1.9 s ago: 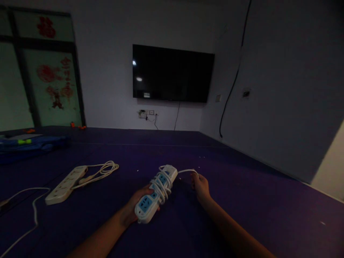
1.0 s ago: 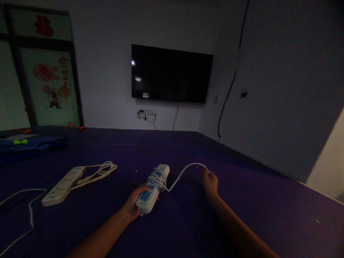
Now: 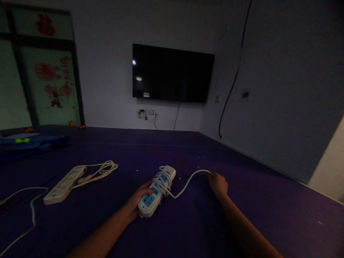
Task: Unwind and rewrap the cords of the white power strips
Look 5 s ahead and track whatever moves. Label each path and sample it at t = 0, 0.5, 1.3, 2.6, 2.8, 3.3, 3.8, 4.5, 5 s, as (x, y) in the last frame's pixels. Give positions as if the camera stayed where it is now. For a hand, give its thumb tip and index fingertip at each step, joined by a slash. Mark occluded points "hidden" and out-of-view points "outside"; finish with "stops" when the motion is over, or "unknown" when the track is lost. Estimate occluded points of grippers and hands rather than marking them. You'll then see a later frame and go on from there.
white power strip with blue sockets and cord: (157, 191) (157, 190) (157, 190) (165, 200) (166, 199) (161, 187) (159, 185) (161, 188) (161, 189)
left hand: (154, 191)/(158, 182) (154, 191)/(158, 181) (155, 191)/(156, 182) (158, 202)/(164, 199) (159, 198)/(161, 199) (152, 186)/(157, 188) (153, 185)/(156, 185) (155, 187)/(158, 187) (156, 188)/(158, 187)
right hand: (208, 175)/(208, 175) (205, 178)/(207, 173) (170, 194)/(170, 196) (189, 170)/(188, 172) (191, 170)/(190, 172) (192, 171)/(191, 173) (209, 173)/(208, 172) (183, 177)/(184, 178) (175, 188)/(174, 189)

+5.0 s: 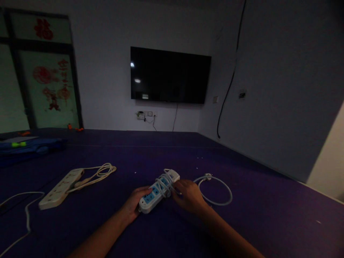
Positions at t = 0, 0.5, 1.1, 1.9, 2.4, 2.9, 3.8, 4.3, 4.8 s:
white power strip with blue sockets and cord: (160, 191) (162, 197) (153, 184) (159, 191) (155, 186) (156, 187) (161, 197) (151, 183) (157, 189)
left hand: (154, 191)/(157, 189) (153, 196)/(157, 194) (147, 185)/(149, 185) (152, 191)/(155, 188) (148, 187)/(151, 186) unknown
right hand: (174, 190)/(173, 191) (187, 174)/(184, 173) (183, 179)/(179, 177) (182, 179)/(180, 179) (192, 175)/(189, 175) (184, 178)/(180, 175) (187, 173)/(185, 171) (200, 172)/(198, 171) (186, 176)/(184, 175)

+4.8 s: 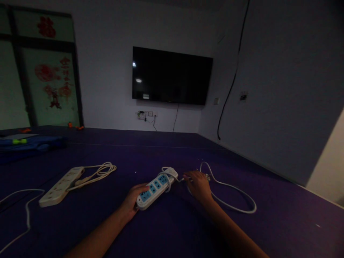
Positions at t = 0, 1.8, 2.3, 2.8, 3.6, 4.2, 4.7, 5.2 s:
white power strip with blue sockets and cord: (157, 188) (160, 201) (148, 179) (141, 178) (134, 180) (133, 185) (132, 186) (132, 189)
left hand: (151, 188)/(152, 186) (149, 199)/(154, 196) (140, 182)/(142, 181) (137, 181)/(135, 178) (131, 180)/(131, 180) (138, 183)/(131, 186) (134, 189)/(126, 189) (135, 191)/(126, 191)
right hand: (186, 177)/(184, 175) (201, 171)/(200, 170) (208, 179)/(203, 175) (216, 174)/(214, 170) (199, 170)/(196, 168) (193, 174)/(189, 172) stops

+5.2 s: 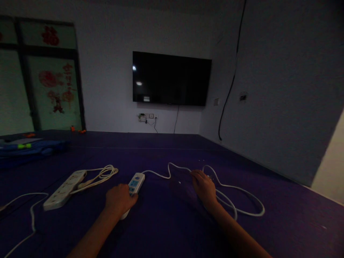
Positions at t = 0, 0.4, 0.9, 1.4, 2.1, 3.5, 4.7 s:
left hand: (137, 193)/(127, 194) (139, 192)/(136, 188) stops
right hand: (194, 177)/(189, 174) (192, 179)/(186, 178) (187, 186)/(184, 188) stops

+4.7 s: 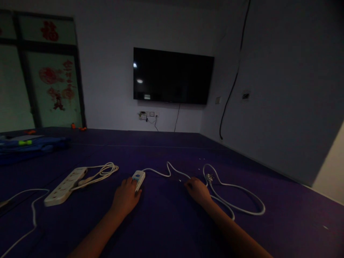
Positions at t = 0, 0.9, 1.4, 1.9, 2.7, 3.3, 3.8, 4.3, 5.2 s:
white power strip with blue sockets and cord: (134, 188) (131, 191) (128, 193) (140, 183) (136, 186) (130, 190) (134, 189) (132, 187) (133, 190)
left hand: (139, 190)/(137, 186) (146, 183)/(144, 177) (169, 155)/(171, 133) (165, 148)/(160, 133) (138, 121)/(140, 130) (91, 116)/(96, 123) (140, 121)/(138, 125) (193, 164)/(187, 138) (120, 126)/(120, 129)
right hand: (187, 185)/(185, 187) (187, 161)/(178, 159) (169, 148)/(165, 140) (168, 137)/(162, 135) (176, 181)/(168, 171) (154, 209)/(149, 203) (167, 150)/(165, 143) (203, 123)/(205, 111) (176, 173)/(169, 160)

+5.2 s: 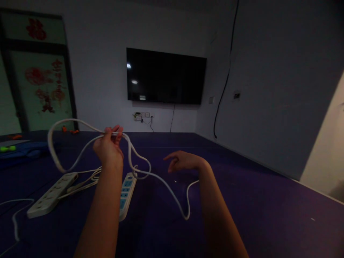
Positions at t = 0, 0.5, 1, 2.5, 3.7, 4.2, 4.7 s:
left hand: (111, 128)/(111, 131) (70, 125)/(79, 125) (62, 119)/(88, 121) (85, 117)/(115, 114) (173, 157)/(175, 150) (159, 155)/(157, 160) (158, 145)/(151, 148)

